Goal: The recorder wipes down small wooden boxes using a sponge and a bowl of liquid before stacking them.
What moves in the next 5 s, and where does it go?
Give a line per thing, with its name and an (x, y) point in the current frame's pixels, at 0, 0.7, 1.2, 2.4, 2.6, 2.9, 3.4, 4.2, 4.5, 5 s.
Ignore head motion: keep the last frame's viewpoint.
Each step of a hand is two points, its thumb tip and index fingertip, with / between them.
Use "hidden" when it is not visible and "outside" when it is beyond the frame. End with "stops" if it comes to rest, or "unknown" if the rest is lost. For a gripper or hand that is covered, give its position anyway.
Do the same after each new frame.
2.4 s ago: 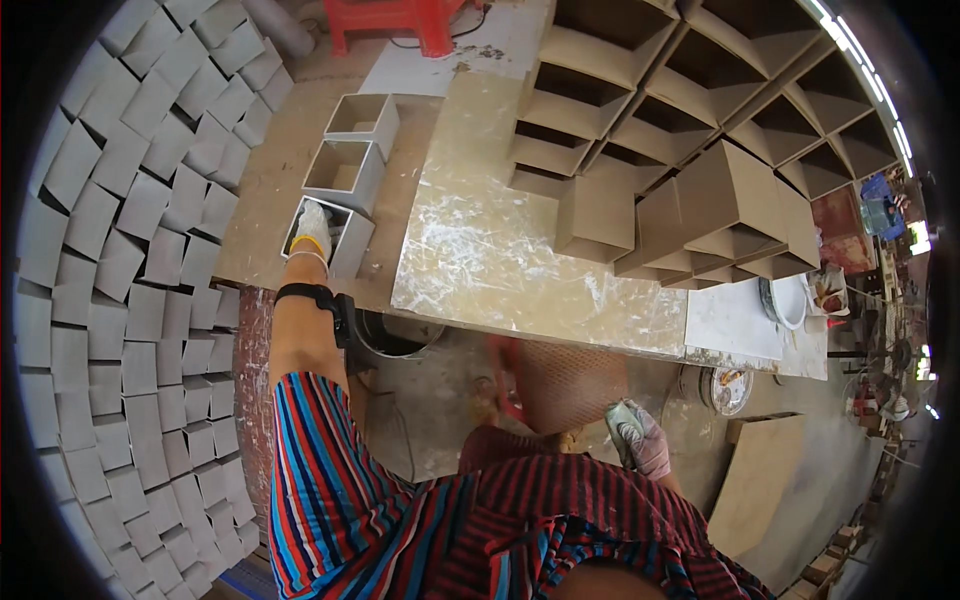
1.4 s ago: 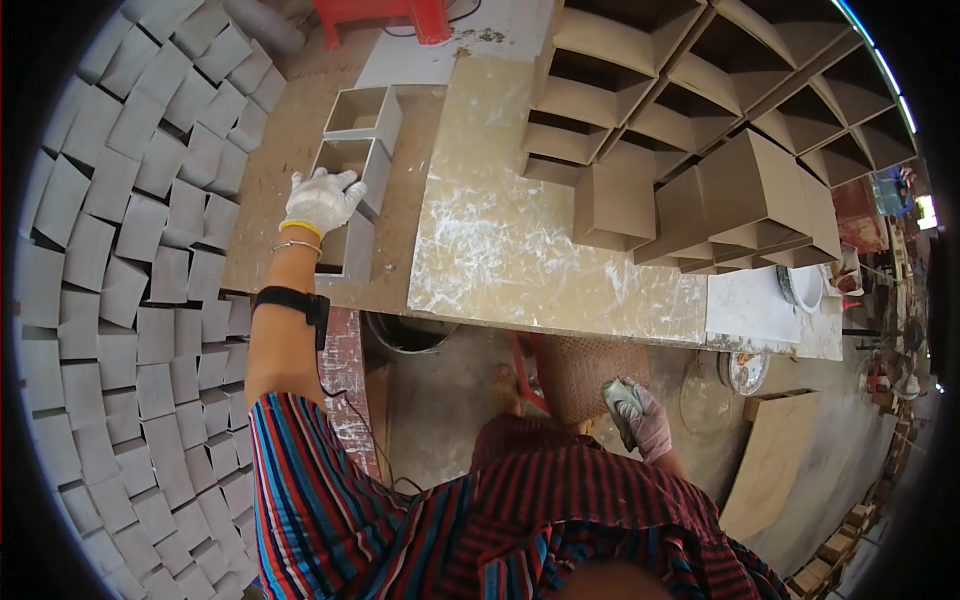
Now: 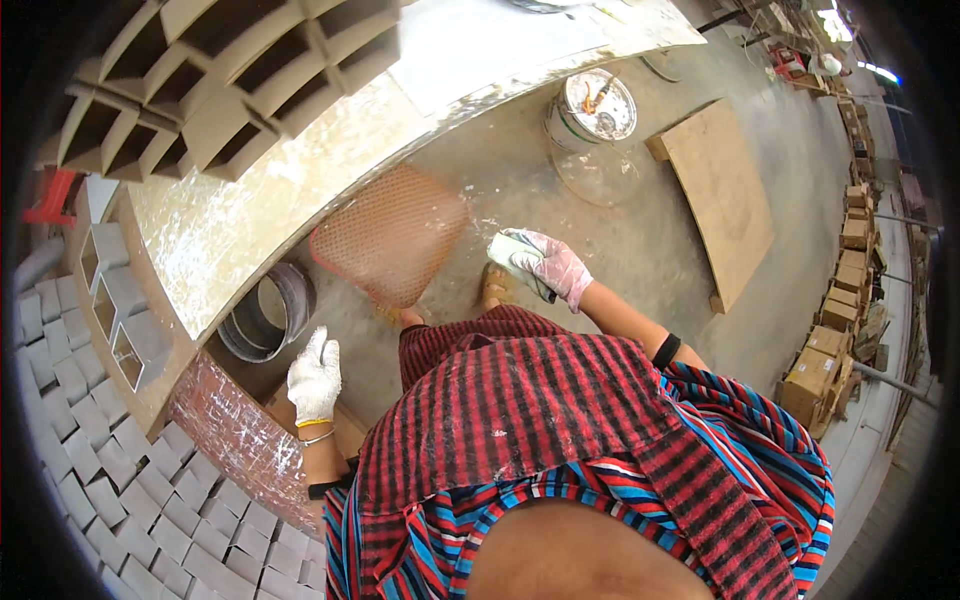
small brown wooden box: (228, 135) (228, 135) (228, 135) (205, 171) (208, 231) (407, 149) (504, 95) (483, 49) (483, 36) (468, 31)
folded green cloth: (519, 261) (618, 256) (582, 246) (615, 177) (614, 92) outside stops
left hand: (331, 343)/(321, 329) (424, 333)/(408, 319) (386, 355)/(373, 341) (208, 183)/(212, 181) (193, 263)/(196, 253) (373, 202)/(355, 196) (475, 125)/(455, 124) (455, 78)/(449, 76) (456, 61)/(453, 58) (445, 61)/(438, 56)
right hand: (515, 260)/(509, 236) (609, 239)/(602, 222) (582, 234)/(578, 215) (607, 174)/(605, 160) (592, 110)/(586, 93) (530, 50)/(510, 27) (429, 6)/outside outside outside outside

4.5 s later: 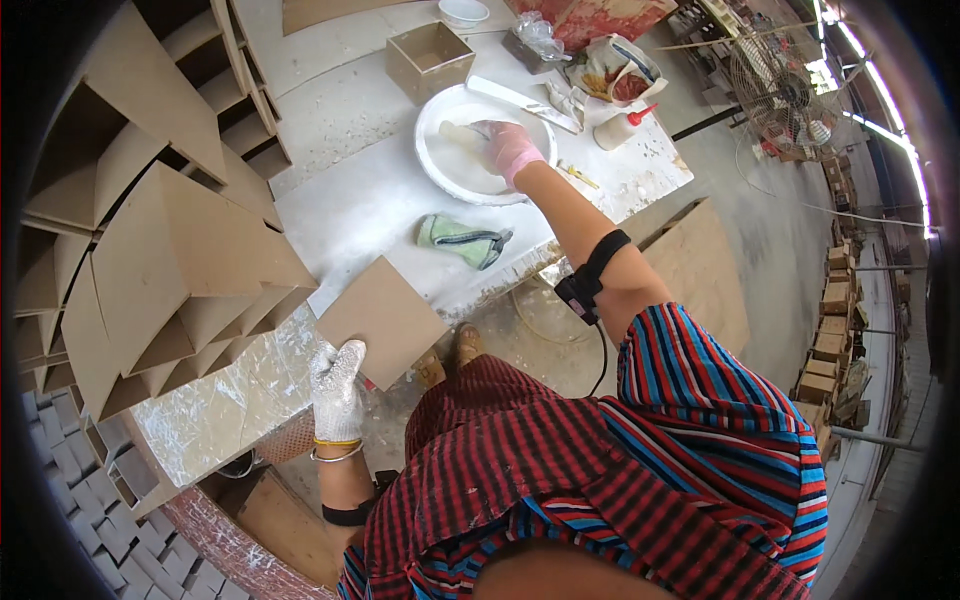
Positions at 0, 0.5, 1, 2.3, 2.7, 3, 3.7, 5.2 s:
small brown wooden box: (381, 321) (374, 286) (377, 265) (369, 299) (375, 304) (369, 292) stops
pale yellow sponge: (466, 139) (507, 129) (444, 188) (364, 272) (350, 287) (394, 334) (341, 312) (340, 281)
left hand: (358, 342)/(357, 329) (354, 320)/(349, 306) (336, 304)/(331, 289) (335, 318)/(331, 297) (336, 325)/(329, 304) stops
right hand: (482, 147)/(469, 131) (507, 130)/(507, 125) (458, 193)/(436, 165) (381, 290)/(353, 283) (369, 291)/(339, 300) (404, 320)/(372, 336) (363, 309)/(332, 328) (385, 259)/(357, 272)

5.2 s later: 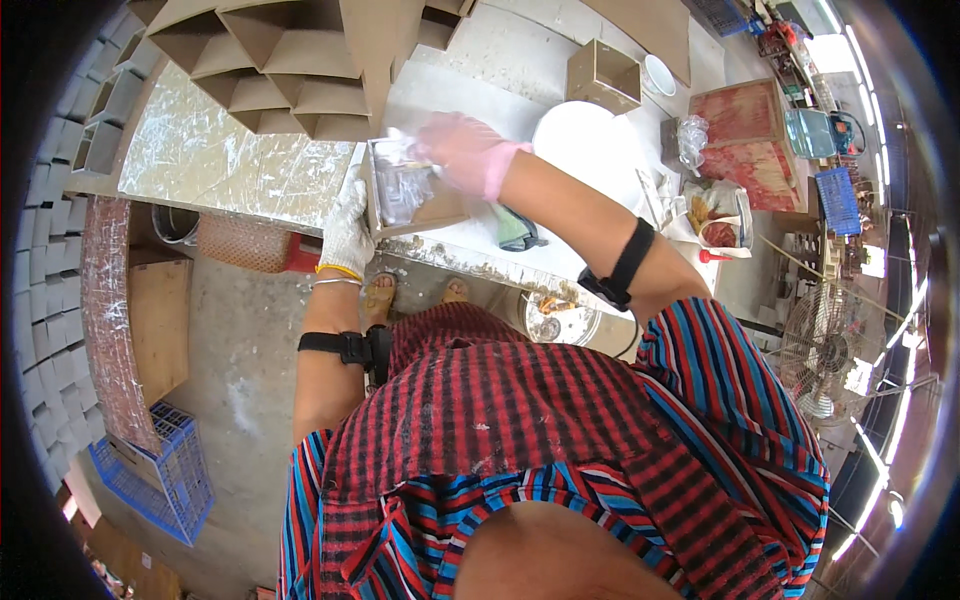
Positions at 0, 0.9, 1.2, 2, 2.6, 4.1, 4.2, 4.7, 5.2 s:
pale yellow sponge: (402, 147) (453, 183) (449, 201) (443, 202) (442, 151) (473, 137) (471, 142) (421, 151) (426, 147)
right hand: (448, 166)/(419, 156) (462, 206)/(439, 188) (466, 224)/(445, 199) (460, 206)/(435, 198) (460, 164)/(444, 156) (482, 134)/(472, 122) (488, 153)/(475, 141) (447, 167)/(416, 146) (441, 157)/(428, 137)

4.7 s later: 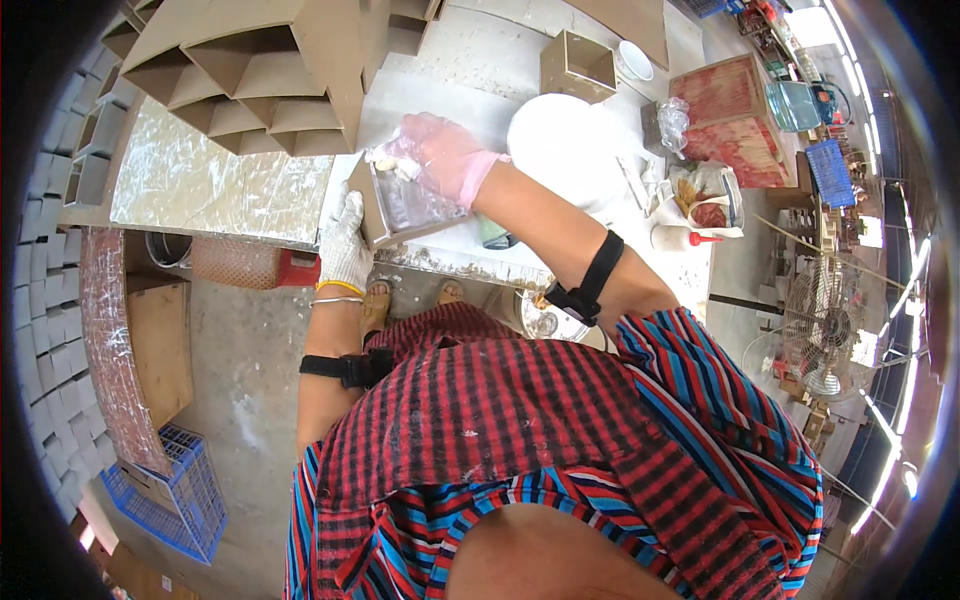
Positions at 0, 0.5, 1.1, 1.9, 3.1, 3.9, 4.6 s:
small brown wooden box: (408, 198) (408, 195) (408, 196) (402, 196) (388, 185) (381, 193) (402, 185)
folded green cloth: (497, 232) (497, 232) (497, 232) hidden (476, 194) (460, 210) (498, 207)
pale yellow sponge: (396, 159) (401, 154) (430, 148) (481, 224) (394, 84) stops
left hand: (354, 196)/(356, 180) (357, 197)/(355, 181) (360, 198)/(355, 181) (354, 202)/(352, 189) (390, 223)/(387, 170) (417, 235)/(405, 201) (400, 239)/(391, 173)
right hand: (422, 173)/(390, 155) (416, 163)/(402, 144) (444, 157)/(423, 137) (488, 221)/(456, 210) (462, 196)/(460, 149) (444, 216)/(422, 181) (483, 224)/(467, 189)

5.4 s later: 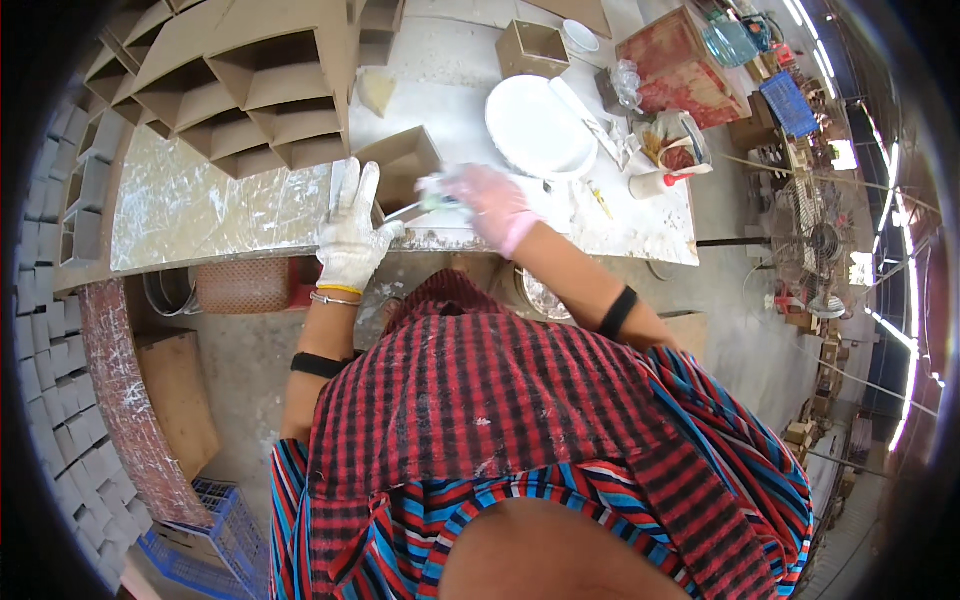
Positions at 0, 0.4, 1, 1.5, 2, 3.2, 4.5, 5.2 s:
small brown wooden box: (399, 174) (394, 168) (401, 184) (395, 172) (424, 174) (444, 138) (403, 197) (447, 140)
folded green cloth: (437, 193) (386, 202) (366, 188) (353, 157) (407, 138) (542, 149) (530, 148) (588, 138)
left hand: (398, 225)/(373, 167) (456, 246)/(458, 209) (452, 245)/(449, 215) (425, 226)/(427, 193) (427, 217)/(437, 188) (451, 181)/(443, 161) (376, 224)/(377, 213) (417, 125)/(432, 125)
right hand: (457, 206)/(431, 186) (400, 194)/(372, 194) (378, 187)/(360, 193) (372, 149)/(357, 149) (437, 139)/(405, 128) (542, 147)/(542, 119) (548, 157)/(533, 144) (594, 124)/(572, 115)

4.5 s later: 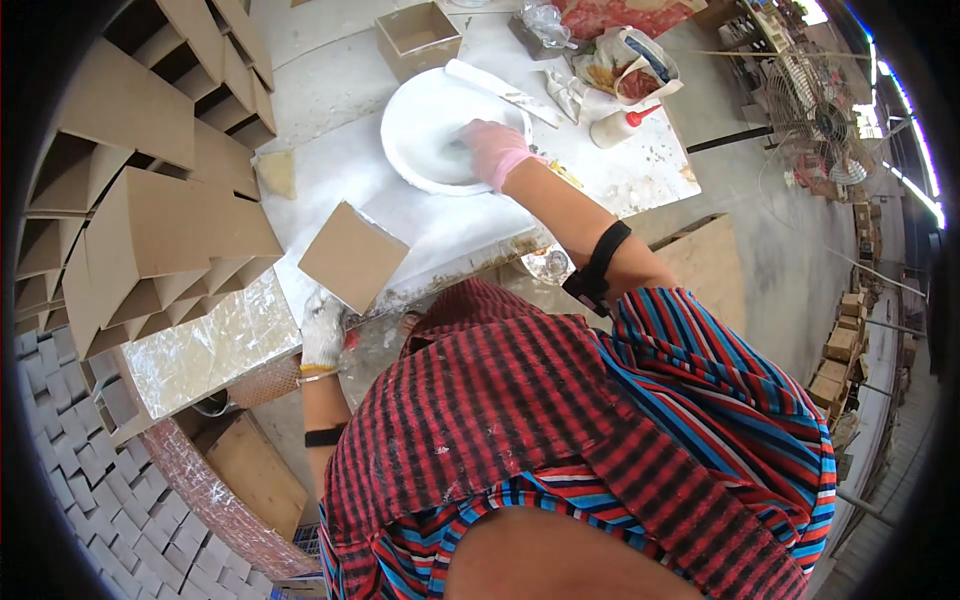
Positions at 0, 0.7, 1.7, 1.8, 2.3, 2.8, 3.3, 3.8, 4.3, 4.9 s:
small brown wooden box: (353, 258) (356, 200) (309, 127) (291, 140) (273, 123) (303, 105) (344, 129) (377, 138) (373, 168) (372, 179)
folded green cloth: (456, 150) (505, 124) (264, 199) (301, 107) (269, 203) (363, 62) (363, 28) (359, 15) (310, 55) (408, 10)
left hand: (338, 298)/(336, 283) (316, 207)/(336, 190) (264, 162)/(231, 153) (247, 162)/(237, 130) (233, 146)/(267, 116) (250, 119)/(282, 81) (309, 95)/(337, 70) (288, 122)/(336, 102) (303, 141)/(336, 137) (285, 157)/(315, 143)
right hand: (479, 152)/(458, 142) (505, 106)/(478, 103) (305, 200)/(246, 164) (334, 131)/(295, 84) (319, 196)/(268, 165) (385, 104)/(348, 43) (371, 63)/(338, 17) (350, 69)/(309, 41) (318, 89)/(257, 69) outside

